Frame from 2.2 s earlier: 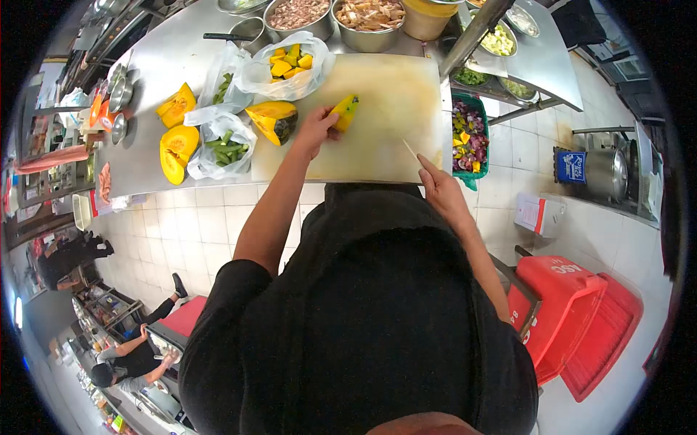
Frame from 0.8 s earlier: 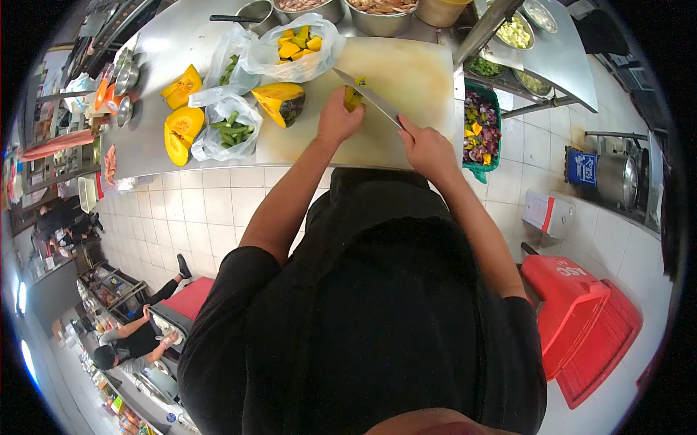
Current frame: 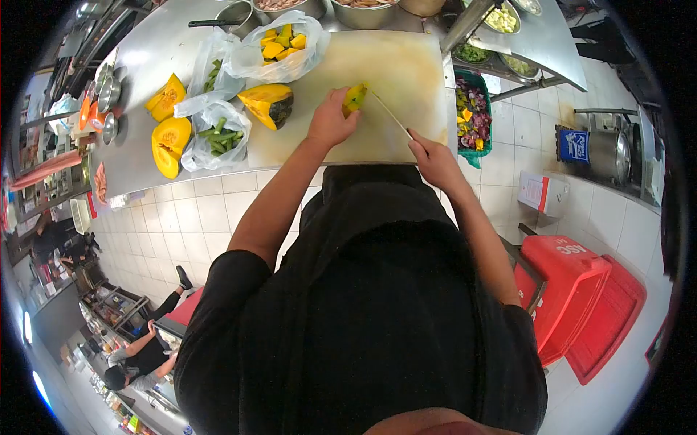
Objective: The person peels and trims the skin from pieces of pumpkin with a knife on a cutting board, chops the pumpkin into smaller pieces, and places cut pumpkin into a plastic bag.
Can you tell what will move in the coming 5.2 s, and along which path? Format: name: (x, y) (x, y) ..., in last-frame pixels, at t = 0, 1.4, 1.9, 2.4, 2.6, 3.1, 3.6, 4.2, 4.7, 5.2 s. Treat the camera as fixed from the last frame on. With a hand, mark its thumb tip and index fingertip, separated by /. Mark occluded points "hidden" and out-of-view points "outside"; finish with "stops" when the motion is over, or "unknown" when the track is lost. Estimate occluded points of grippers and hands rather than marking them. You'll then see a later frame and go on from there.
large chef's knife with black handle: (399, 123) (464, 110) (520, 136) (552, 176) (539, 180) (538, 181) (415, 135) (397, 135) (391, 117) (386, 130)
small peeled yellow pumpkin wedge: (354, 99) (364, 103) (360, 105) (360, 105) (360, 105) (360, 105) (364, 108) stops
left hand: (356, 112)/(348, 90) (353, 118)/(363, 97) (455, 125)/(471, 99) (489, 114)/(508, 94) (512, 144)/(536, 129) (468, 108)/(486, 89) (352, 123)/(351, 107) (355, 124)/(354, 112) stops
right hand: (411, 142)/(410, 130) (477, 141)/(476, 122) (521, 166)/(534, 156) (551, 205)/(557, 201) (544, 193)/(535, 189) (533, 199)/(529, 199) (425, 167)/(431, 165) (417, 170)/(421, 166) (407, 152)/(411, 148) (403, 167)/(409, 162)

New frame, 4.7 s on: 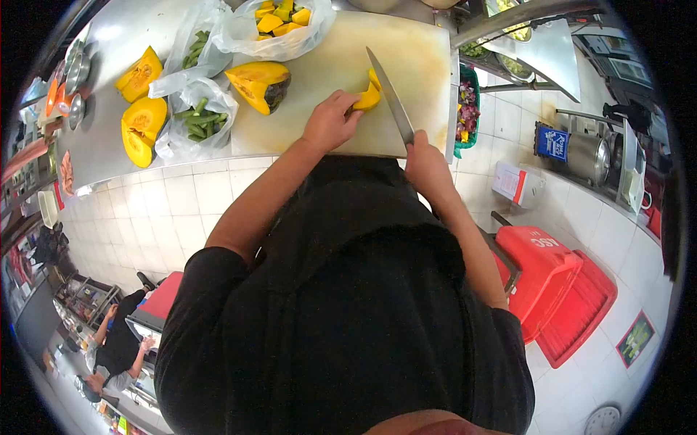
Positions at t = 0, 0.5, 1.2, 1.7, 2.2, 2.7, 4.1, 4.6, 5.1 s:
large chef's knife with black handle: (397, 111) (391, 124) (391, 123) (381, 122) (413, 119) (396, 128) (421, 114) (397, 169) (418, 138)
small peeled yellow pumpkin wedge: (368, 96) (367, 98) (368, 100) (366, 102) (348, 105) (361, 113) (366, 95) (351, 91) (347, 96)
left hand: (359, 114)/(359, 99) (362, 113)/(359, 98) (365, 114)/(361, 99) (365, 113)/(360, 101) (347, 117)/(342, 98) (357, 125)/(350, 115) (373, 106)/(370, 91) (342, 91)/(344, 81) (343, 104)/(341, 94)
right hand: (411, 150)/(416, 145) (407, 164)/(413, 160) (409, 162)/(416, 159) (398, 156)/(400, 149) (413, 147)/(415, 147) (412, 164)/(421, 161) (430, 151)/(439, 152) (427, 199)/(432, 195) (431, 172)/(439, 172)

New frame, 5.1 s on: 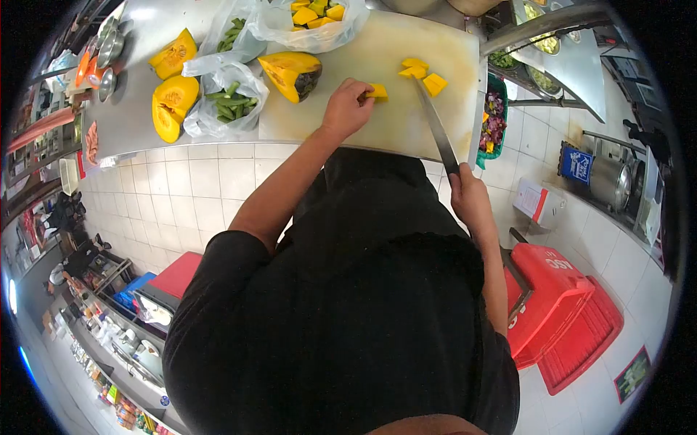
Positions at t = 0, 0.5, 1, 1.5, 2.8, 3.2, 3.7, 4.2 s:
large chef's knife with black handle: (441, 139) (424, 128) (445, 139) (421, 116) (476, 115) (435, 111) (416, 103) (404, 69)
small peeled yellow pumpkin wedge: (376, 92) (385, 96) (387, 71) hidden hidden hidden hidden hidden
bunch of cut yellow pumpkin pieces: (421, 74) (421, 74) (421, 74) (414, 60) (314, 11) stops
small yellow pumpkin cube: hidden hidden hidden hidden (435, 55) (414, 50) (390, 38) hidden
left hand: (371, 100)/(370, 90) (380, 107)/(378, 94) (391, 80)/(383, 61) (428, 75)/(417, 53) (393, 41)/(378, 21) (421, 60)/(414, 43) (393, 45)/(389, 32) (284, 31)/(272, 14)
right hand: (452, 175)/(459, 176) (435, 159)/(442, 160) (444, 155)/(439, 158) (419, 133)/(422, 139) (476, 132)/(471, 135) (439, 127)/(437, 127) (424, 120)/(422, 117) (410, 92)/(411, 91)

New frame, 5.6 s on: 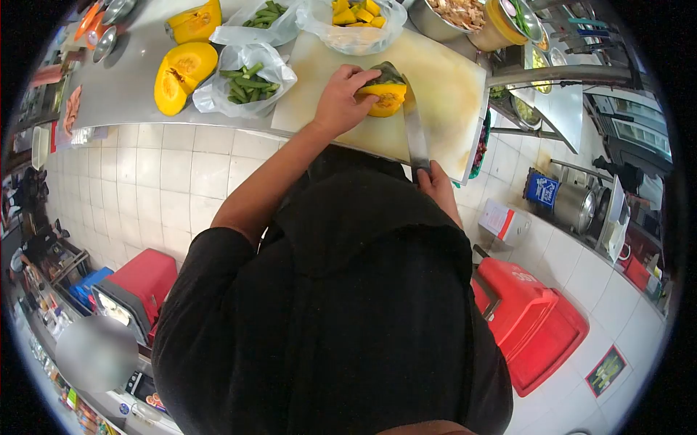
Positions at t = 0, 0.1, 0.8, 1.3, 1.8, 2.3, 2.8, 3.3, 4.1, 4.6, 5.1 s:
large chef's knife with black handle: (416, 141) (423, 143) (483, 157) (485, 141) (465, 146) (472, 137) (466, 126) (470, 137) (462, 127) (466, 134) (469, 129)
large pumpkin chunk with dark green skin: (382, 92) (391, 94) (464, 121) (466, 124) (460, 123) stops
left hand: (374, 98)/(378, 72) (381, 100)/(388, 74) (465, 117)/(473, 103) (459, 115)/(466, 105) (459, 121)/(456, 107) stops
right hand: (420, 170)/(423, 176) (424, 170)/(426, 176) (478, 171)/(478, 174) (490, 175)/(491, 169) (473, 175)/(475, 171) (476, 174)/(479, 167) (472, 165)/(474, 160) (474, 169)/(475, 165) (464, 163)/(467, 156) (465, 173)/(467, 168) (470, 161)/(472, 159)

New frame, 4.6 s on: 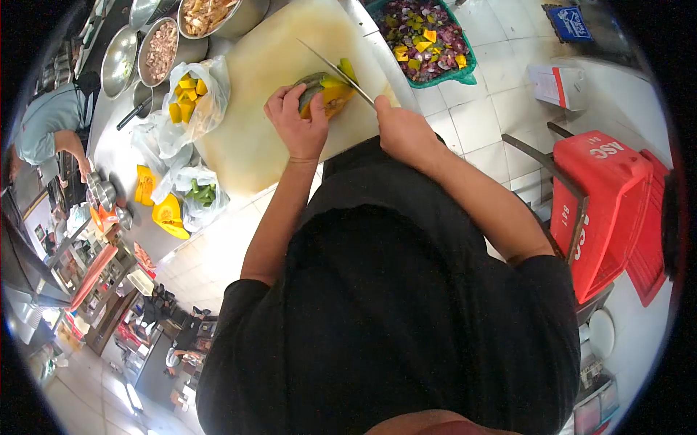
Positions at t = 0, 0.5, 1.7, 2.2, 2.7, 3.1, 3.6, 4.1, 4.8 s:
large chef's knife with black handle: (351, 83) (350, 74) (316, 83) (332, 79) (325, 85) (302, 112) (282, 103) (295, 93) (315, 101)
large pumpkin chunk with dark green skin: (325, 96) (320, 96) (311, 98) (312, 100) (305, 105) (285, 124) (282, 124) (294, 126) (296, 124)
left hand: (316, 97)/(304, 88) (313, 97)/(302, 84) (303, 100)/(291, 89) (303, 99)/(290, 89) (293, 110)/(277, 96) (284, 126)/(257, 112) (284, 124)/(258, 111) (295, 130)/(267, 114) (302, 129)/(271, 117)
right hand: (387, 122)/(386, 113) (383, 104)/(386, 98) (359, 97)/(351, 88) (374, 102)/(372, 90) (364, 106)/(363, 97) (340, 131)/(337, 121) (316, 120)/(319, 113) (329, 117)/(329, 107) (353, 130)/(349, 120)

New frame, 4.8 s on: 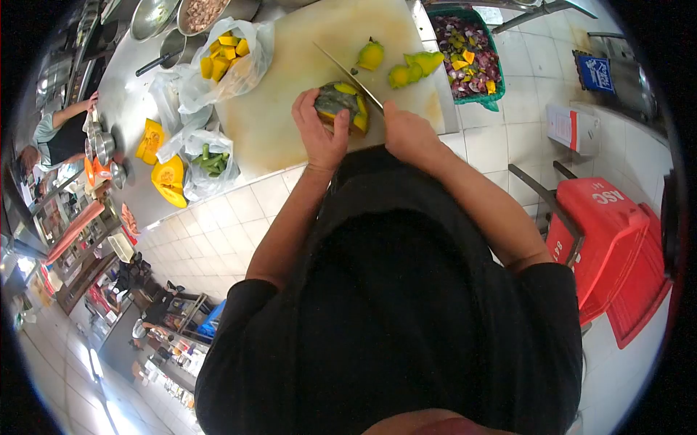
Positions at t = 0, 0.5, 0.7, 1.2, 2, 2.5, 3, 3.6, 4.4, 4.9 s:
large chef's knife with black handle: (364, 89) (374, 80) (370, 72) (346, 73) (369, 77) (455, 57) (385, 82) (386, 89) (378, 74) (365, 74)
large pumpkin chunk with dark green skin: (342, 107) (343, 105) (348, 97) (345, 92) (347, 95) (348, 94) (348, 93) (348, 89) (348, 86) (351, 82)
green-yellow pumpkin peel scraps: (415, 69) (415, 69) (415, 69) (415, 69) (415, 69) (452, 37) hidden hidden hidden hidden
left hand: (347, 113)/(318, 93) (347, 110)/(318, 87) (351, 104)/(327, 71) (350, 101)/(321, 73) (348, 103)/(319, 74) (347, 102)/(322, 70) (344, 102)/(314, 67) (343, 95)/(313, 59) (342, 96)/(319, 61) (345, 92)/(325, 56)
right hand: (395, 127)/(393, 117) (397, 116)/(398, 108) (405, 108)/(405, 98) (377, 97)/(378, 90) (397, 111)/(399, 101) (474, 89)/(478, 81) (412, 107)/(414, 101) (416, 117)/(414, 108) (408, 103)/(406, 92) (385, 103)/(386, 93)

